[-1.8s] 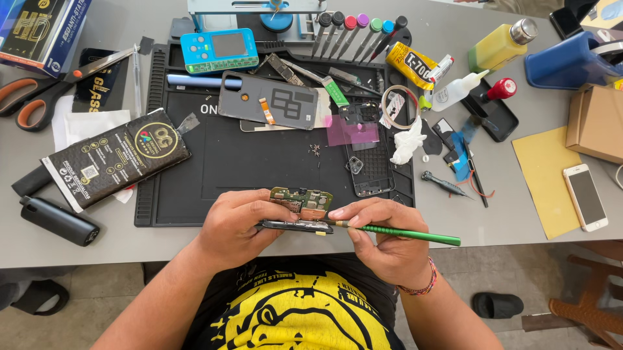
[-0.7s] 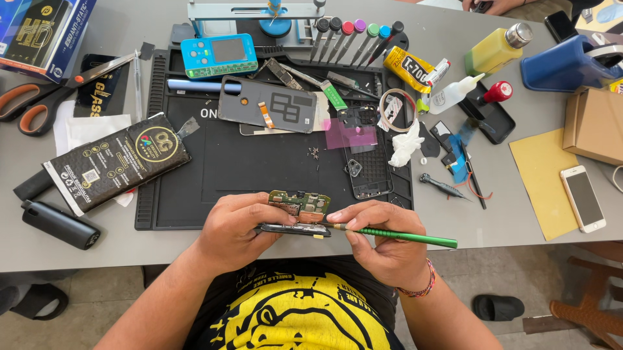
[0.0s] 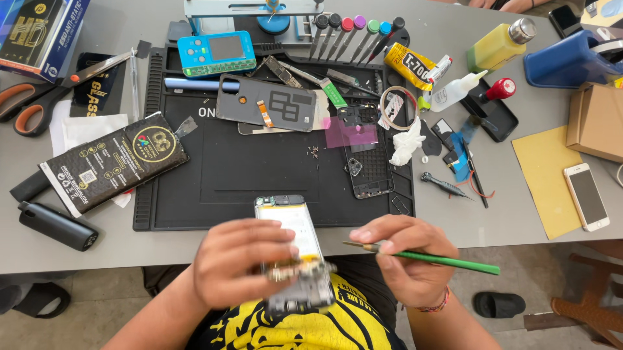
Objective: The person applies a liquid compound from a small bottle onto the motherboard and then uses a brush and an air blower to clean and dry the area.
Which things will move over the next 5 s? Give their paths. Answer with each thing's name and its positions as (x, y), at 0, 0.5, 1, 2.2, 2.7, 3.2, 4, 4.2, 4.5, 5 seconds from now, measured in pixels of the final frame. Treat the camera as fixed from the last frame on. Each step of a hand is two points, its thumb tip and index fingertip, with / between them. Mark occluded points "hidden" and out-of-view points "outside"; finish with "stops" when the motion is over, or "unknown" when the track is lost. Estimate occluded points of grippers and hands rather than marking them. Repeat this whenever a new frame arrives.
opened smartphone with motherboard: (294, 255) (297, 276) (297, 278) (309, 254) (297, 233) (253, 234) (293, 273) (294, 276) (294, 274) (278, 263)
green-handled brush: (423, 258) (425, 296) (426, 300) (378, 275) (376, 242) (446, 167) (428, 143) (427, 146) stops
left hand: (297, 288)/(290, 279) (285, 344)/(273, 326) (290, 345)/(277, 325) (306, 271)/(302, 259) (297, 248)/(297, 231) (254, 247)/(264, 228) (290, 280)/(293, 261) (294, 285)/(294, 266) (292, 281)/(294, 262) (273, 267)/(279, 237)
right hand: (384, 259)/(385, 255) (392, 299)/(390, 296) (394, 305)/(392, 301) (322, 276)/(349, 244) (320, 254)/(341, 228) (438, 190)/(441, 182) (434, 168)/(439, 161) (438, 173)/(444, 165) (431, 176)/(434, 169) (309, 192)/(307, 160)

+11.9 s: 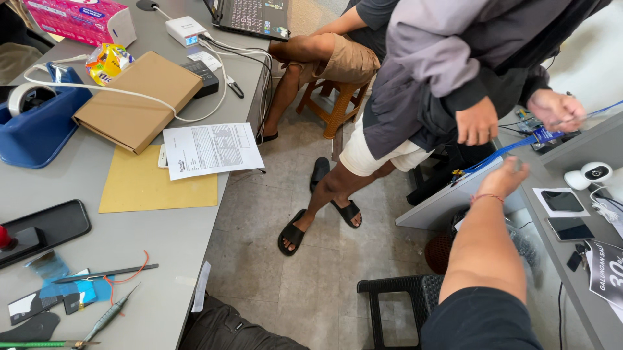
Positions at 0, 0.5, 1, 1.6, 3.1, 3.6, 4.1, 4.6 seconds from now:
slim metal precision knife: (516, 165) (413, 210) (162, 318) outside outside outside outside outside

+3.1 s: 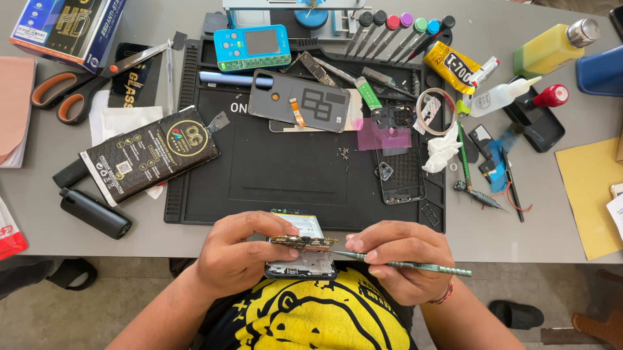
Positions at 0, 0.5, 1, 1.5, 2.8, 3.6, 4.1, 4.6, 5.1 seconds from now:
opened smartphone with motherboard: (301, 248) (302, 248) (302, 248) (302, 247) (295, 242) (293, 244) (293, 243) (292, 222) (294, 209)
slim metal precision knife: (403, 263) (399, 270) (399, 263) (401, 264) (395, 250) (395, 252) (394, 253) (391, 230) (390, 219)
left hand: (270, 240)/(294, 260) (269, 239)/(296, 259) (269, 238)/(295, 258) (267, 236)/(295, 256) (288, 255)/(286, 249) (288, 260)/(284, 251) (286, 259)/(285, 252) (287, 228)/(288, 229) (289, 223)/(286, 218)
right hand: (378, 274)/(370, 265) (369, 276)/(360, 267) (369, 272)/(363, 263) (371, 270)/(366, 261) (372, 259)/(368, 251) (373, 260)/(368, 255) (372, 262)/(367, 254) (369, 239)/(366, 237) (370, 227)/(367, 226)

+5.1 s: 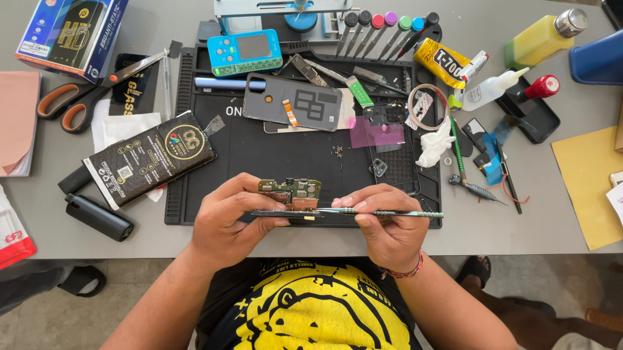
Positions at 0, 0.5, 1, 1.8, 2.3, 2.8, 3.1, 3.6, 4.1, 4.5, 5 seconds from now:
opened smartphone with motherboard: (287, 206) (287, 205) (286, 204) (285, 204) (286, 204) (286, 205) (295, 244) (297, 272) (305, 275) (310, 277) (313, 280)
slim metal precision knife: (380, 212) (380, 212) (380, 211) (379, 211) (380, 211) (380, 212) (405, 245) (431, 274) (414, 316) (386, 338) (386, 338)
left hand: (283, 220)/(280, 215) (282, 219)/(280, 214) (282, 219)/(279, 212) (283, 219)/(281, 212) (282, 219)/(280, 212) (283, 220)/(281, 215) (292, 259)/(283, 258) outside/(279, 328) (297, 348)/(286, 330) (295, 343)/(289, 332) (296, 349)/(294, 333)
right hand: (360, 221)/(359, 220) (360, 221)/(358, 220) (359, 219)/(358, 218) (359, 219)/(358, 218) (359, 218)/(358, 218) (359, 222)/(357, 220) (386, 254)/(380, 249) (421, 285)/(411, 279) (380, 302)/(384, 313) (358, 349)/(345, 324) (360, 349)/(356, 338)

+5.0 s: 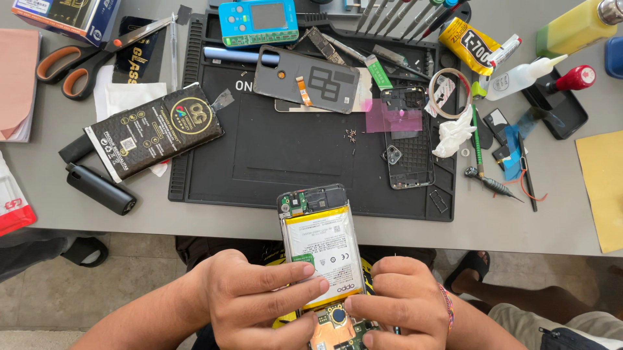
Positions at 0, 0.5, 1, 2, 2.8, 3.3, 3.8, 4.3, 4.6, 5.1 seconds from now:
opened smartphone with motherboard: (325, 267) (327, 270) (327, 269) (328, 243) (308, 240) (343, 221) (318, 149) (320, 129) (322, 127) (339, 167)
slim metal precision knife: (399, 331) hidden hidden (398, 260) (387, 246) (410, 249) (537, 192) (541, 186) (553, 187) (553, 187)
left hand: (306, 337)/(304, 320) (315, 347)/(321, 320) (307, 347)/(306, 328) (324, 255)/(310, 219) (294, 242)/(284, 217) unknown
right hand: (371, 341)/(368, 329) (377, 343)/(380, 336) (374, 345)/(378, 336) (344, 259)/(355, 252) (335, 261)/(340, 243) (365, 256)/(366, 235) (519, 203)/(534, 193) (541, 195)/(553, 190) (536, 209)/(550, 205) (419, 235)/(400, 207)

